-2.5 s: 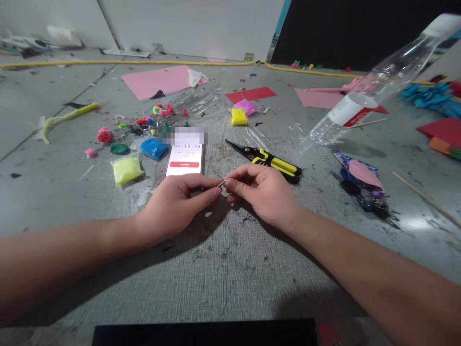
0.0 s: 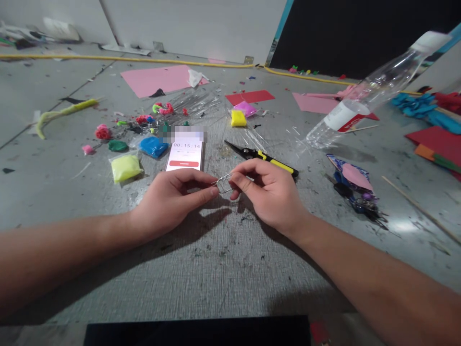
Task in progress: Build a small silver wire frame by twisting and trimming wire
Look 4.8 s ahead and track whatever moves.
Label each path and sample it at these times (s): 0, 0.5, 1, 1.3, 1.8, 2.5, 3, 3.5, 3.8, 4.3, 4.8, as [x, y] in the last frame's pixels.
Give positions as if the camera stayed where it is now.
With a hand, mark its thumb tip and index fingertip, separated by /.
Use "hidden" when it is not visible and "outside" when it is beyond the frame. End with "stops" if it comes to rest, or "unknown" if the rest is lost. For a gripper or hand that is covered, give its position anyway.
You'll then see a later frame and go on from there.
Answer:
small silver wire frame: [224, 184] [224, 186] [224, 184] [224, 184] [222, 188] [220, 183] [216, 177] [211, 180] [215, 189] [213, 194] [211, 207]
left hand: [222, 190]/[218, 185] [220, 191]/[220, 191] [218, 188]/[218, 183] [221, 190]/[220, 183] [218, 189]/[221, 185] [218, 188]/[213, 192] [213, 177]/[200, 177] [215, 182]/[207, 172] [223, 190]/[215, 179] [218, 183]/[218, 185] [225, 198]/[223, 203]
right hand: [227, 175]/[231, 180] [223, 185]/[222, 185] [228, 175]/[229, 179] [228, 178]/[228, 180] [224, 184]/[224, 184] [228, 178]/[225, 178] [233, 175]/[229, 174] [235, 176]/[231, 174] [225, 182]/[221, 179] [219, 184]/[216, 201] [215, 202]/[220, 205]

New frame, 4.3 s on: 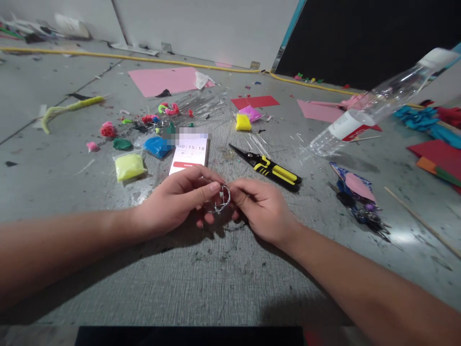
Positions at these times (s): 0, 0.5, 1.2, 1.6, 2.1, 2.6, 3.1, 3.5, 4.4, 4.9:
small silver wire frame: [218, 197] [216, 211] [221, 202] [224, 199] [223, 198] [224, 202] [222, 197] [223, 191] [227, 190] [228, 191]
left hand: [223, 187]/[223, 189] [230, 202]/[227, 207] [220, 189]/[223, 194] [220, 193]/[221, 198] [218, 196]/[221, 196] [217, 198]/[220, 200] [218, 199]/[217, 201] [215, 189]/[223, 195] [222, 202]/[227, 198] [220, 198]/[229, 194]
right hand: [225, 188]/[220, 204] [221, 205]/[224, 209] [210, 206]/[215, 198] [217, 202]/[220, 202] [221, 200]/[222, 202] [217, 202]/[224, 197] [222, 196]/[226, 196] [227, 191]/[227, 191] [231, 188]/[229, 193] [234, 188]/[232, 193]

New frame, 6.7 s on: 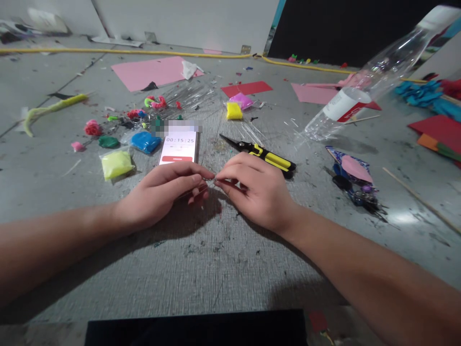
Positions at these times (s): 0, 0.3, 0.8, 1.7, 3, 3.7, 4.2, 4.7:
small silver wire frame: [210, 185] [211, 189] [210, 187] [208, 193] [212, 191] [211, 194] [213, 196] [209, 204]
left hand: [206, 181]/[214, 182] [214, 191]/[216, 184] [218, 197]/[216, 188] [211, 189]/[212, 190] [209, 191]/[210, 197] [209, 195]/[209, 202] [209, 197]/[210, 203] [208, 203]/[208, 206]
right hand: [220, 182]/[217, 186] [218, 182]/[219, 184] [214, 186]/[215, 182] [210, 202]/[211, 191] [217, 190]/[215, 196] [215, 193]/[214, 191] [217, 194]/[217, 199] [219, 198]/[214, 202]

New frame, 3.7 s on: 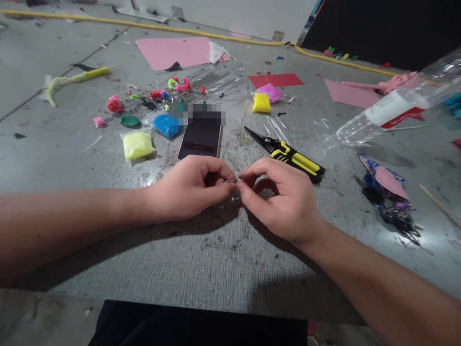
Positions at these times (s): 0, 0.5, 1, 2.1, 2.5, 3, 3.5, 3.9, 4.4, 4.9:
small silver wire frame: [236, 186] [238, 190] [234, 197] [236, 192] [234, 193] [234, 195] [231, 181] [232, 185] [230, 179] [230, 183]
left hand: [233, 188]/[232, 195] [233, 190]/[233, 196] [233, 196]/[232, 199] [235, 191]/[235, 197] [237, 193]/[235, 199] [231, 197]/[231, 201] [233, 181]/[237, 185] [236, 185]/[240, 188] [235, 183]/[235, 186] [235, 185]/[230, 193]
right hand: [241, 187]/[240, 184] [244, 188]/[244, 193] [246, 192]/[242, 196] [244, 183]/[240, 185] [242, 177]/[250, 173] [248, 177]/[247, 185] [242, 187]/[240, 189] [246, 189]/[242, 194] [250, 182]/[245, 185] [243, 185]/[241, 191]

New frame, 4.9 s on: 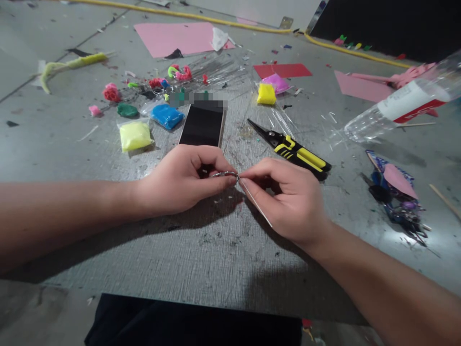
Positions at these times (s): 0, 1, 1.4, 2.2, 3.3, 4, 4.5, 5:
small silver wire frame: [230, 178] [229, 189] [229, 196] [229, 174] [238, 174] [239, 166] [236, 161] [242, 165]
left hand: [235, 180]/[230, 188] [233, 194]/[219, 199] [231, 200]/[219, 205] [236, 176]/[235, 182] [237, 186]/[247, 181] [238, 169]/[254, 158] [242, 169]/[252, 166] [239, 172]/[243, 182]
right hand: [243, 180]/[241, 186] [230, 199]/[240, 199] [234, 199]/[238, 203] [245, 176]/[248, 187] [244, 176]/[246, 188] [245, 165]/[247, 168] [242, 164]/[240, 167] [243, 164]/[239, 159]

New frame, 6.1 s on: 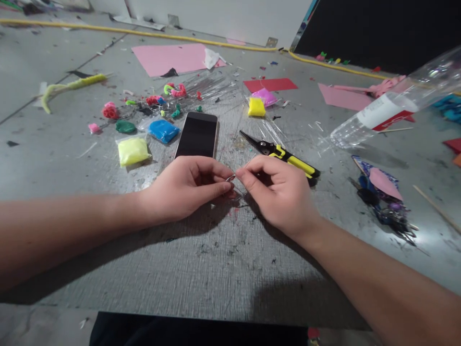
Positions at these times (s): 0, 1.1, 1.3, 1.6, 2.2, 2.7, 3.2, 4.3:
small silver wire frame: [232, 183] [238, 187] [238, 189] [238, 186] [233, 182] [235, 186] [236, 187] [241, 199]
left hand: [234, 187]/[237, 185] [235, 194]/[235, 188] [234, 195]/[235, 190] [234, 192]/[233, 187] [233, 187]/[231, 184] [235, 188]/[235, 185] [234, 190]/[234, 184] [233, 205]/[234, 199]
right hand: [237, 171]/[240, 182] [242, 177]/[245, 189] [241, 179]/[243, 189] [245, 176]/[245, 178] [245, 177]/[236, 173] [242, 178]/[234, 179] [246, 173]/[237, 178] [241, 192]/[240, 190]

